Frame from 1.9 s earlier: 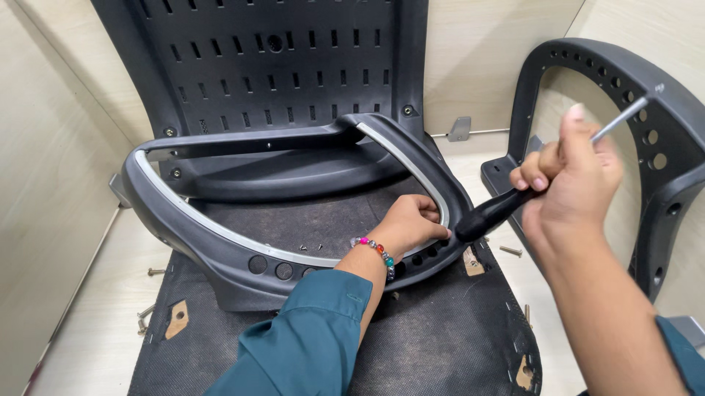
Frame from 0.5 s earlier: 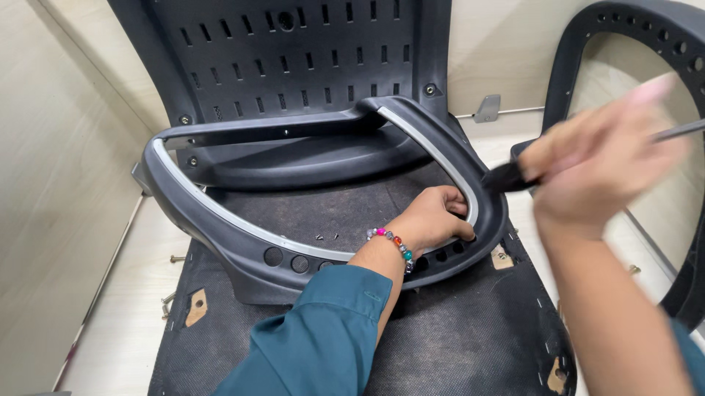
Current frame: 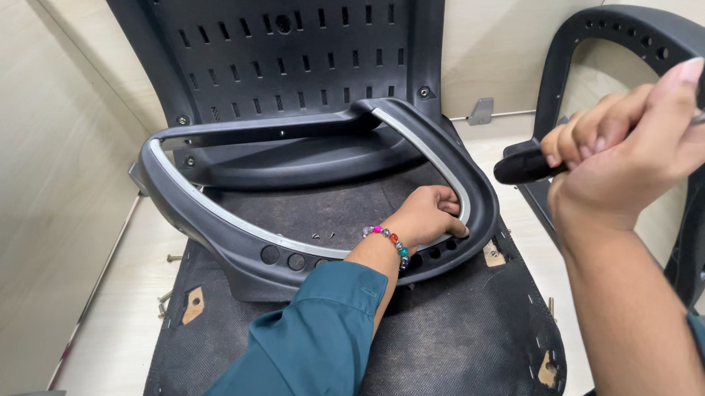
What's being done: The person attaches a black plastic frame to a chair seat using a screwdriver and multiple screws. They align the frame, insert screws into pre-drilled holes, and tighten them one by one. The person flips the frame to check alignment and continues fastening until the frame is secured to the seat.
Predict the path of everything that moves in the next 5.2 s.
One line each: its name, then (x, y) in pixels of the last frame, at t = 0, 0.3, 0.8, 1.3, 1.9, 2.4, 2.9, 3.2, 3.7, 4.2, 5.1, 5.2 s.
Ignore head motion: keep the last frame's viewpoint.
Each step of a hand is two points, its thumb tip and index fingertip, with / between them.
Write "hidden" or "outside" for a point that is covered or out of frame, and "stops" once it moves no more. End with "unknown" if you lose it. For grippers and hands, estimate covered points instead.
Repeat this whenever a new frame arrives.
black plastic armrest frame with silver trim: (283, 257) (280, 259) (281, 260) (284, 255) (280, 265) (248, 252) (274, 192) (236, 142) (137, 35) (229, 115) (243, 153) (245, 151)
black-handled screwdriver: (589, 148) (548, 171) (605, 190) (570, 196) (511, 236) (477, 244) (488, 170) (503, 126) (554, 166) (488, 184) (458, 153) (466, 149)
small silver screw: hidden hidden hidden hidden hidden hidden hidden hidden (468, 202) (438, 202) (405, 161) (405, 161)
left hand: (464, 234)/(464, 206) (463, 233)/(464, 210) (464, 209)/(455, 207) (475, 204)/(457, 210) (426, 292)/(425, 245) (396, 283)/(412, 245) (414, 320)/(408, 294) (259, 147)/(286, 91) (348, 41)/(347, 58) (345, 108)/(346, 119) (400, 149)/(410, 173) (400, 147)/(409, 168)
right hand: (678, 81)/(601, 160) (567, 129)/(537, 184) (651, 135)/(626, 177) (562, 146)/(568, 177) (489, 252)/(468, 197) (445, 254)/(461, 207) (441, 188)/(473, 144) (423, 162)/(463, 108) (447, 140)/(472, 149) (425, 157)/(443, 177) (397, 137)/(416, 142) (414, 124)/(429, 137)

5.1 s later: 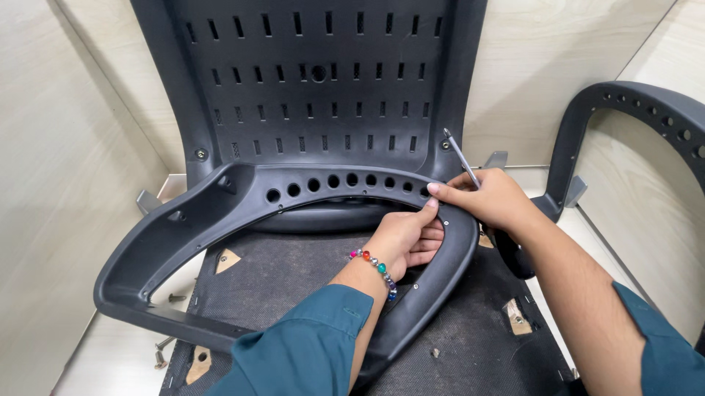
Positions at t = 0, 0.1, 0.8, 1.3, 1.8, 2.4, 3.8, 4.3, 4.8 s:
black-handled screwdriver: (492, 209) (501, 207) (548, 228) (555, 239) (506, 260) (541, 248) (525, 146) (477, 141) (496, 150)
left hand: (435, 201)/(441, 224) (435, 199)/(441, 219) (435, 188)/(444, 208) (439, 189)/(437, 225) (428, 186)/(436, 219) (429, 188)/(436, 221) (435, 191)/(440, 223) stops
right hand: (434, 189)/(450, 195) (452, 179)/(462, 191) (546, 195)/(539, 193) (562, 196)/(532, 213) (503, 272)/(503, 246) (526, 252)/(538, 231) (499, 113)/(498, 156) (437, 130)/(457, 165) (468, 193)/(487, 179)

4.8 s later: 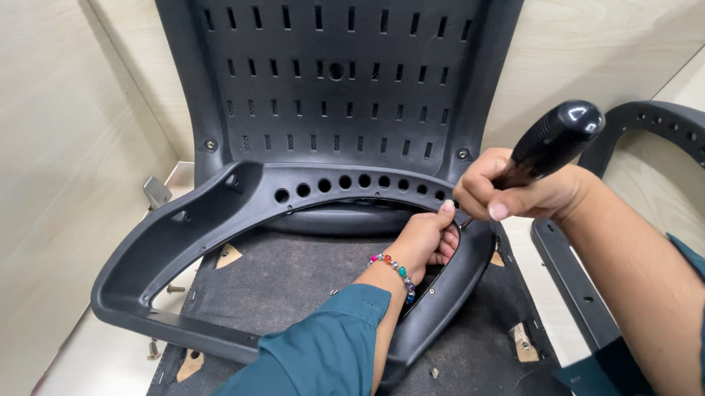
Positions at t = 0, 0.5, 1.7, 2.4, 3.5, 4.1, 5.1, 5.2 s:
black-handled screwdriver: (527, 167) (505, 153) (467, 159) (488, 152) (461, 175) (485, 150) (501, 155) (503, 156)
right hand: (493, 211)/(513, 197) (529, 154)/(491, 157) (476, 161)/(447, 166) (468, 176)/(474, 165) (456, 205)/(437, 176) (456, 159)/(446, 158) (480, 164)/(466, 163) (485, 177)/(469, 174)

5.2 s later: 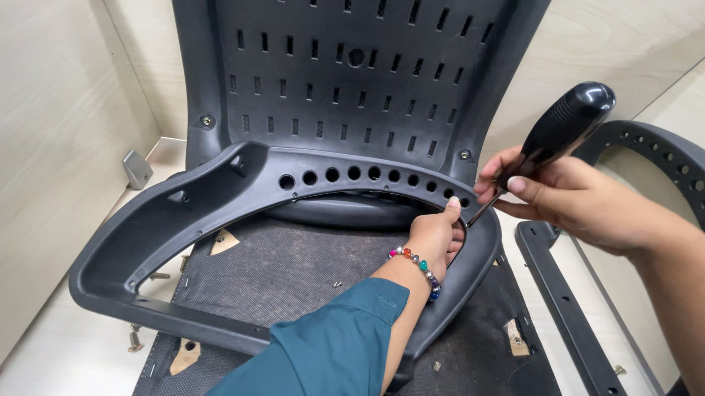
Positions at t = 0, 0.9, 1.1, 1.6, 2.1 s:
black-handled screwdriver: (531, 160) (629, 222) (651, 265) (651, 298) (543, 330)
left hand: (458, 199)/(463, 225) (466, 204)/(466, 222) (473, 212)/(468, 224) (471, 227)/(464, 239) (331, 245)/(329, 240)
right hand: (511, 180)/(491, 175) (640, 204)/(627, 207) (671, 247)/(660, 247) (635, 280)/(616, 280) (522, 312)/(523, 324)

